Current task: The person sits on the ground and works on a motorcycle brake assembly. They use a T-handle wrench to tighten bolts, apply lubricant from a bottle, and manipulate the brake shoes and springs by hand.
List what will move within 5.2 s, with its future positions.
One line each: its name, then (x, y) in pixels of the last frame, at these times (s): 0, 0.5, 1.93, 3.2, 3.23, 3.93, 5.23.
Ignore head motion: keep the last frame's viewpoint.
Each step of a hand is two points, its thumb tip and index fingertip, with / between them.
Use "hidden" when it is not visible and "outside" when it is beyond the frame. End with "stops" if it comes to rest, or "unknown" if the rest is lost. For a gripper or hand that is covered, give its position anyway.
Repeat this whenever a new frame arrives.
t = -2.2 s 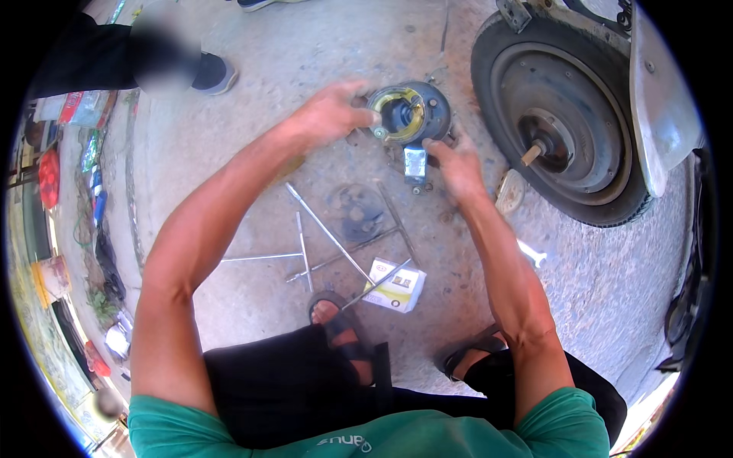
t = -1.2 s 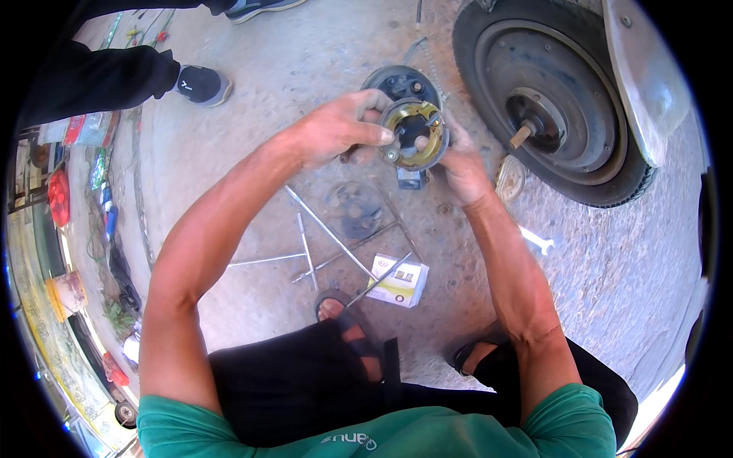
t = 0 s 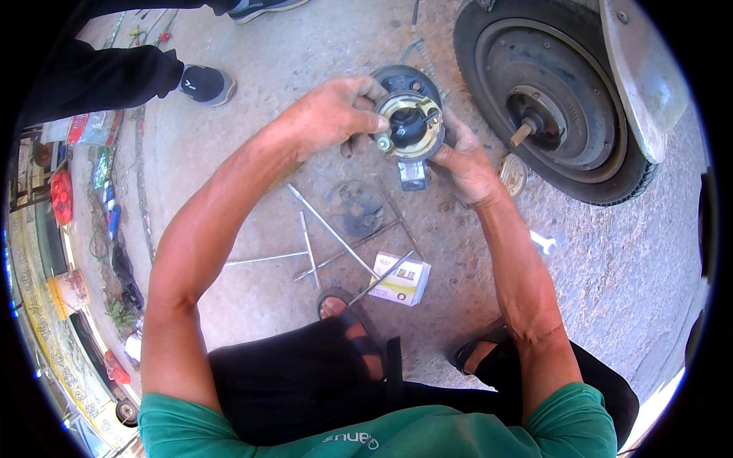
black brake backing plate with metal arm: (405, 103) (408, 106) (406, 107) (403, 109) (403, 109) (395, 107) (384, 110)
brass-colored brake shoe ring: (409, 126) (407, 120) (406, 110) (400, 109) (400, 109) (392, 108) (382, 109)
left hand: (387, 126)/(384, 108) (381, 119)/(379, 85) (380, 112)/(371, 94) (388, 93)/(400, 69) (388, 94)/(401, 70) (375, 92)/(395, 76) (365, 92)/(382, 76)
right hand: (423, 147)/(416, 105) (426, 144)/(414, 101) (424, 132)/(406, 106) (421, 122)/(407, 110) (421, 122)/(407, 110) (395, 108)/(406, 120) (389, 112)/(398, 118)

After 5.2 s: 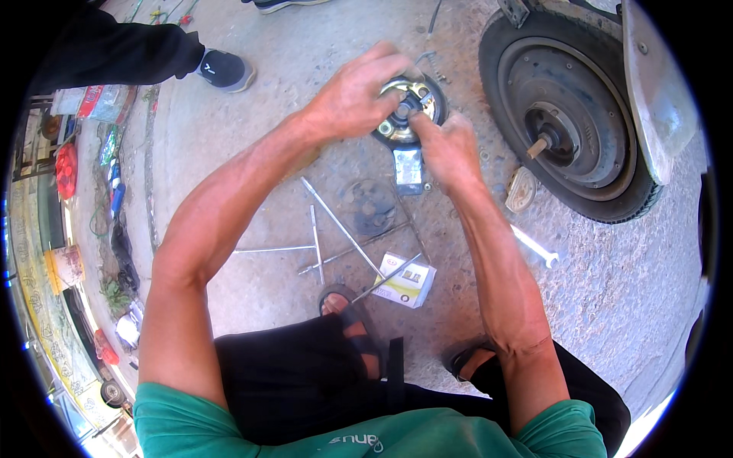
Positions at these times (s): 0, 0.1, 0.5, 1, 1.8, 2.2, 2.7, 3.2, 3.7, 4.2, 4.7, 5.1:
black brake backing plate with metal arm: (408, 112) (408, 112) (410, 111) (413, 110) (413, 107) (426, 110) (443, 112) (492, 107) (492, 93) (533, 98) (556, 108) (559, 110)
brass-colored brake shoe ring: (407, 111) (407, 111) (409, 111) (412, 110) (414, 108) (426, 111) hidden hidden hidden hidden hidden hidden
left hand: (392, 92)/(410, 78) (392, 92)/(410, 78) (407, 88)/(405, 68) (418, 86)/(402, 70) (425, 84)/(405, 67) (430, 84)/(409, 67) (447, 49)/(414, 49) (401, 77)/(390, 86) (386, 112)/(382, 105) (390, 135)/(391, 128) (406, 129)/(407, 124) (413, 123)/(412, 117)
right hand: (413, 114)/(420, 122) (412, 113)/(418, 121) (417, 114)/(427, 122) (417, 115)/(433, 112) (414, 118)/(415, 122) (406, 128)/(401, 130) (448, 121)/(411, 117) (519, 137)/(415, 101) (527, 128)/(430, 109) (567, 144)/(466, 98) (560, 165)/(489, 99) (562, 170)/(495, 102)

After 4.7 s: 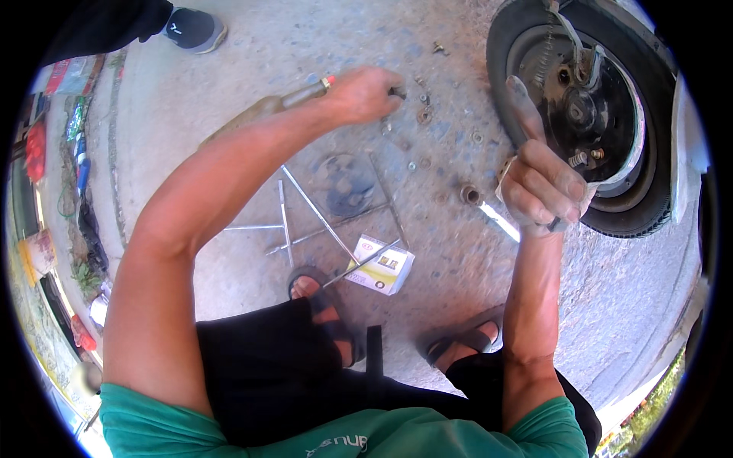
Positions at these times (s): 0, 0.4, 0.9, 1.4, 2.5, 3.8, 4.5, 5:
black brake backing plate with metal arm: (588, 114) (589, 116) (580, 111) (563, 98) (537, 99) (543, 95) (552, 97) (549, 98)
small metal washer: hidden hidden hidden hidden (506, 121) hidden (541, 126) (539, 124)
left hand: (393, 100)/(394, 94) (401, 94)/(400, 87) (324, 91)/(324, 82) (405, 167)/(409, 160) (495, 129)/(489, 117) (509, 116)/(510, 82) (508, 128)/(512, 105) (524, 130)/(517, 100)
right hand: (581, 180)/(507, 83) (582, 185)/(511, 88) (581, 187)/(504, 82) (578, 159)/(473, 78) (557, 145)/(504, 115) (553, 131)/(523, 134) (550, 120)/(528, 133) (552, 118)/(536, 133)

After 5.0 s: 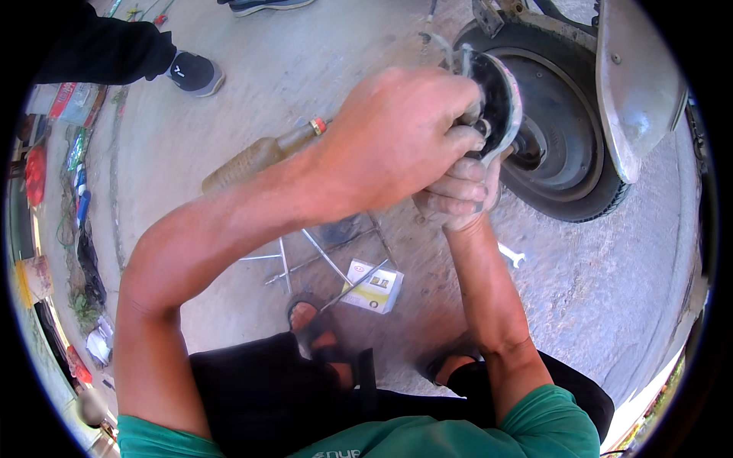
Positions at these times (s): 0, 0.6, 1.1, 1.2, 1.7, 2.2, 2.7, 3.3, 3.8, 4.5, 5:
black brake backing plate with metal arm: (493, 108) (505, 115) (520, 116) (525, 118) (537, 123) (535, 124) (539, 118) (533, 118) (537, 122) (511, 126) (502, 117)
oil bottle with red nozzle cap: (260, 156) (260, 156) (260, 156) (260, 156) (260, 156) (260, 156) (259, 142) (255, 147) (266, 136) stops
small metal washer: (482, 128) (522, 139) (538, 144) (543, 146) (555, 150) (553, 151) (557, 148) (550, 147) (544, 146) (528, 150) (510, 146)
left hand: (470, 135)/(463, 114) (355, 99)/(349, 94) (358, 132)/(357, 129) (366, 131)/(365, 129) (400, 124)/(399, 116) (324, 119)/(322, 98) (269, 152)/(262, 117) (293, 123)/(287, 105) (389, 152)/(391, 146) (401, 145)/(398, 143) (410, 77)/(400, 73)
right hand: (499, 124)/(484, 137) (519, 172)/(423, 103) (523, 152)/(437, 104) (525, 154)/(446, 104) (541, 161)/(469, 105) (541, 156)/(463, 107) (539, 161)/(476, 100) (533, 158)/(466, 97) (530, 159)/(460, 103) (535, 162)/(479, 132) (519, 165)/(433, 107)

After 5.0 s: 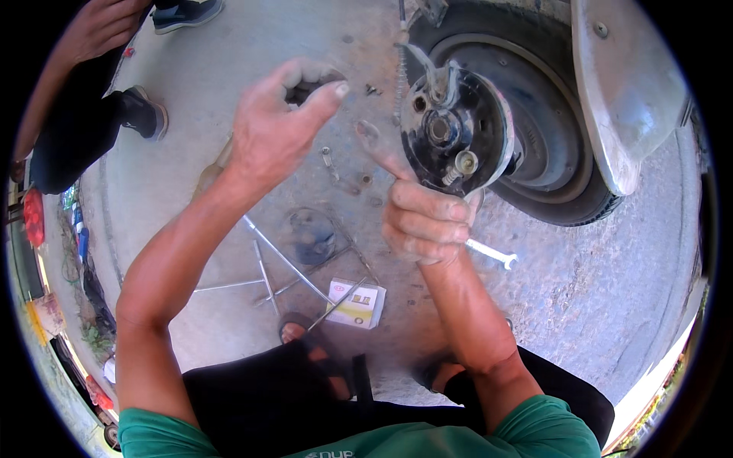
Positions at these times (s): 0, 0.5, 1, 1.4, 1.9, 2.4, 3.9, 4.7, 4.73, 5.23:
black brake backing plate with metal arm: (454, 128) (468, 123) (466, 127) (464, 128) (464, 127) (462, 127) (454, 127) (444, 128) (443, 128) (437, 130)
small metal washer: (466, 163) (457, 159) (455, 157) (452, 157) hidden hidden hidden hidden hidden hidden
small metal nut: (341, 86) (452, 159) (450, 160) (447, 160) hidden hidden (440, 162) (432, 165) (431, 163) (424, 166)
left hand: (346, 95)/(338, 90) (422, 158)/(431, 141) (422, 167)/(430, 150) (418, 161)/(425, 147) (416, 165)/(427, 153) (413, 162)/(430, 152) (404, 161)/(420, 152) (401, 167)/(407, 153) (399, 166)/(404, 153) (396, 168)/(403, 159)
right hand: (482, 182)/(366, 132) (461, 157)/(385, 140) (457, 153)/(392, 145) (454, 150)/(422, 157) (434, 153)/(419, 163) (450, 149)/(424, 163) (457, 148)/(426, 167) (467, 157)/(407, 159) (467, 157)/(408, 160) (472, 161)/(411, 168)

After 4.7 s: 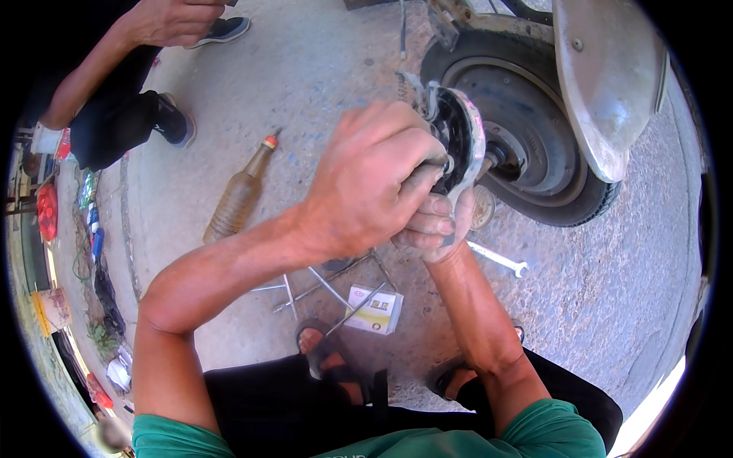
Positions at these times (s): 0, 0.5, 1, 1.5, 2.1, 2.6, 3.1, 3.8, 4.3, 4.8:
black brake backing plate with metal arm: (456, 137) (451, 138) (453, 140) (473, 133) (432, 130) (432, 129) (439, 130) (426, 137) stops
chrome T-handle wrench: (262, 287) (262, 287) (262, 287) (262, 287) (262, 287) (248, 292) (229, 225) (228, 134) (239, 111) (239, 108)
small metal washer: hidden hidden hidden hidden (447, 145) (447, 143) (455, 141) (434, 154) stops
small metal nut: (447, 164) (442, 165) (442, 163) (444, 154) (447, 145) (447, 143) (455, 141) (431, 154) stops
left hand: (421, 167)/(425, 155) (418, 168)/(424, 160) (414, 169)/(420, 153) (418, 181)/(425, 167) (263, 260)/(261, 257) (263, 290)/(265, 287) (226, 210)/(229, 208) (113, 133)/(130, 128) (95, 126)/(125, 102) (103, 119)/(136, 92)
right hand: (477, 162)/(427, 164) (481, 166)/(430, 171) (480, 168)/(412, 159) (486, 158)/(448, 166) (452, 161)/(367, 139) (467, 161)/(365, 135) (478, 155)/(370, 137) (456, 162)/(363, 143) (461, 163)/(361, 142) (463, 165)/(354, 133)

